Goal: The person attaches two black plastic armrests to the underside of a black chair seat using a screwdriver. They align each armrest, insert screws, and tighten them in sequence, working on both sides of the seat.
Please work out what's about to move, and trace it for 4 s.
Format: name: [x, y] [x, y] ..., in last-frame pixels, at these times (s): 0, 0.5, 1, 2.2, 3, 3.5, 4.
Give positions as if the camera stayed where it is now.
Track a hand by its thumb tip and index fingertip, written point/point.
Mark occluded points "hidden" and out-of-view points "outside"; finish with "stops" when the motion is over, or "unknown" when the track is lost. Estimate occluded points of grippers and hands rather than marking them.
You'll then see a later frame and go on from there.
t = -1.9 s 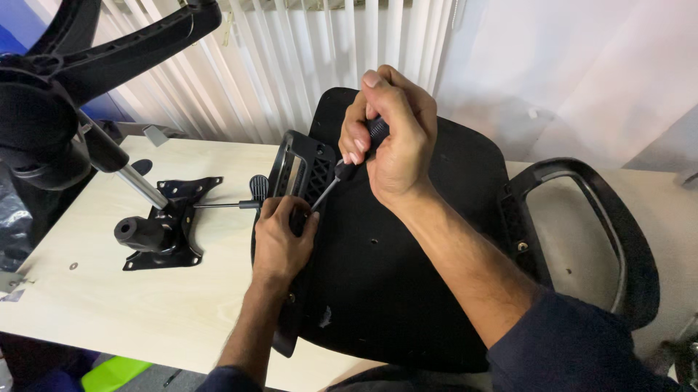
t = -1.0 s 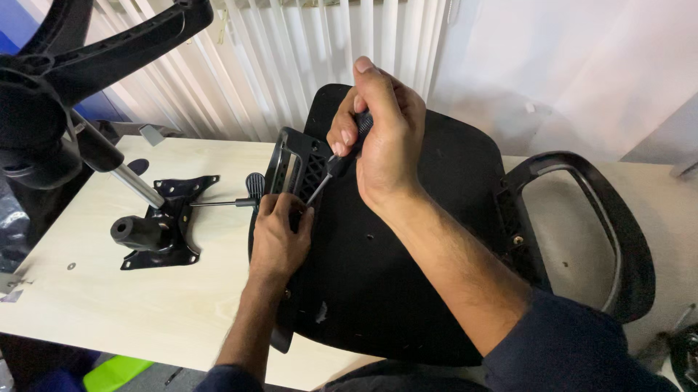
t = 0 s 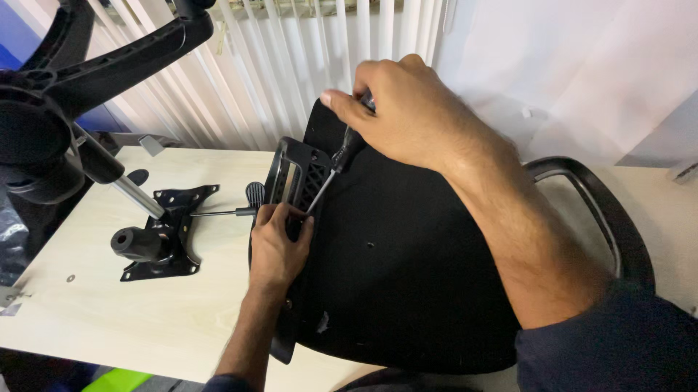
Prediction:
left hand: [311, 220]/[301, 218] [313, 224]/[297, 219] [311, 221]/[302, 212] [314, 219]/[303, 210] stops
right hand: [330, 106]/[368, 118] [343, 146]/[363, 141] [331, 157]/[322, 122] [349, 161]/[346, 136] [348, 153]/[343, 111] [323, 146]/[326, 104] [350, 128]/[357, 105]

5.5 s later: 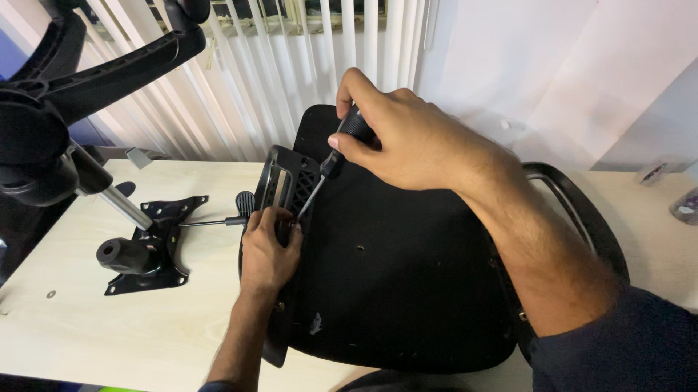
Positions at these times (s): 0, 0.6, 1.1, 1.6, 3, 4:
right hand: [341, 146]/[348, 119] [336, 153]/[340, 123] [340, 169]/[336, 150] [333, 153]/[338, 119] [332, 157]/[336, 120] [342, 155]/[352, 122]

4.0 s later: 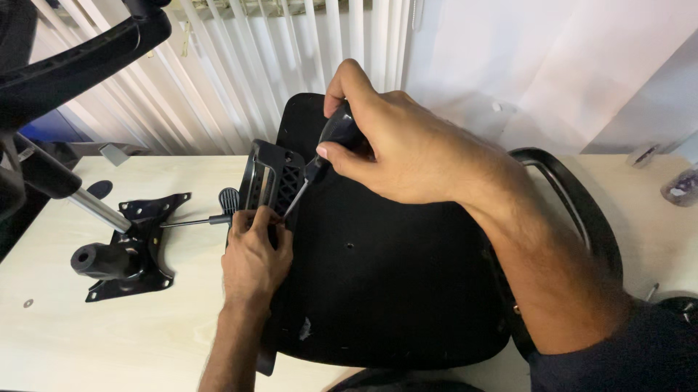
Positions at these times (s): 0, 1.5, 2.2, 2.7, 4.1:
right hand: [325, 152]/[335, 116] [324, 165]/[319, 135] [322, 170]/[312, 144] [327, 140]/[352, 119] [331, 140]/[332, 118]

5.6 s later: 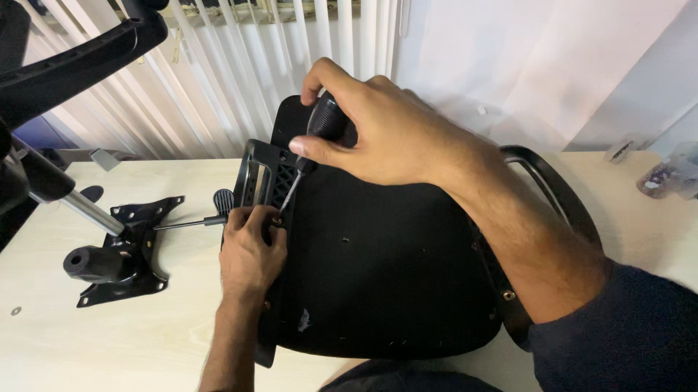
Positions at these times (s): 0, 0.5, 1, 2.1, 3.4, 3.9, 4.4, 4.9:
right hand: [314, 147]/[318, 112] [320, 138]/[328, 112] [311, 142]/[314, 103] [319, 142]/[325, 108] [316, 142]/[326, 109] [307, 135]/[319, 96] [311, 148]/[307, 119] [322, 149]/[327, 122]

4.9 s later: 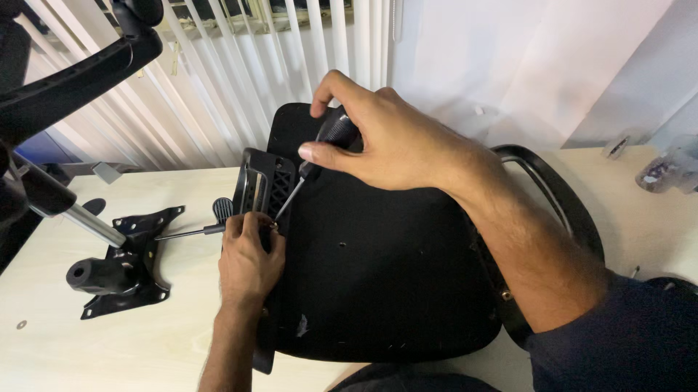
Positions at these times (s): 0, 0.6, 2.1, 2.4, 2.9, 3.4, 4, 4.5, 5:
black-handled screwdriver: [311, 169] [309, 167] [306, 166] [294, 168] [265, 171] [268, 164] [261, 165] [247, 179] [261, 171]
left hand: [276, 234]/[263, 225] [276, 235]/[267, 225] [277, 228]/[264, 223] [274, 229]/[263, 225] [265, 235]/[247, 227] [262, 234]/[255, 227] [258, 230]/[249, 224] [260, 229]/[246, 226] [260, 231]/[255, 223]
right hand: [318, 154]/[323, 127] [312, 143]/[319, 109] [313, 143]/[323, 114] [300, 154]/[303, 111] [271, 148]/[269, 108] [275, 140]/[275, 105] [276, 139]/[271, 98] [261, 164]/[249, 115] [279, 146]/[274, 110]

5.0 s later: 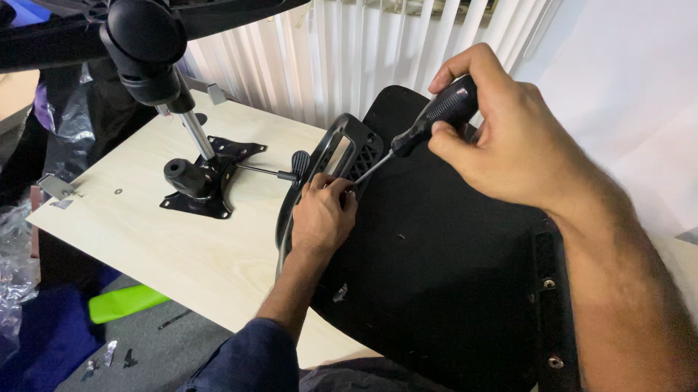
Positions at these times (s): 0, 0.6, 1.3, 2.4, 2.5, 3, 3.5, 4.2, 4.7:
black-handled screwdriver: [406, 143] [426, 144] [449, 233] [446, 237] [446, 238] [447, 239] [469, 191] [453, 180] [454, 173]
right hand: [434, 126]/[444, 90] [458, 129]/[465, 96] [458, 267]/[477, 249] [445, 269]/[466, 252] [446, 271]/[466, 253] [446, 272]/[465, 253] [501, 215]/[508, 184] [485, 197]/[483, 170] [491, 189]/[485, 161]

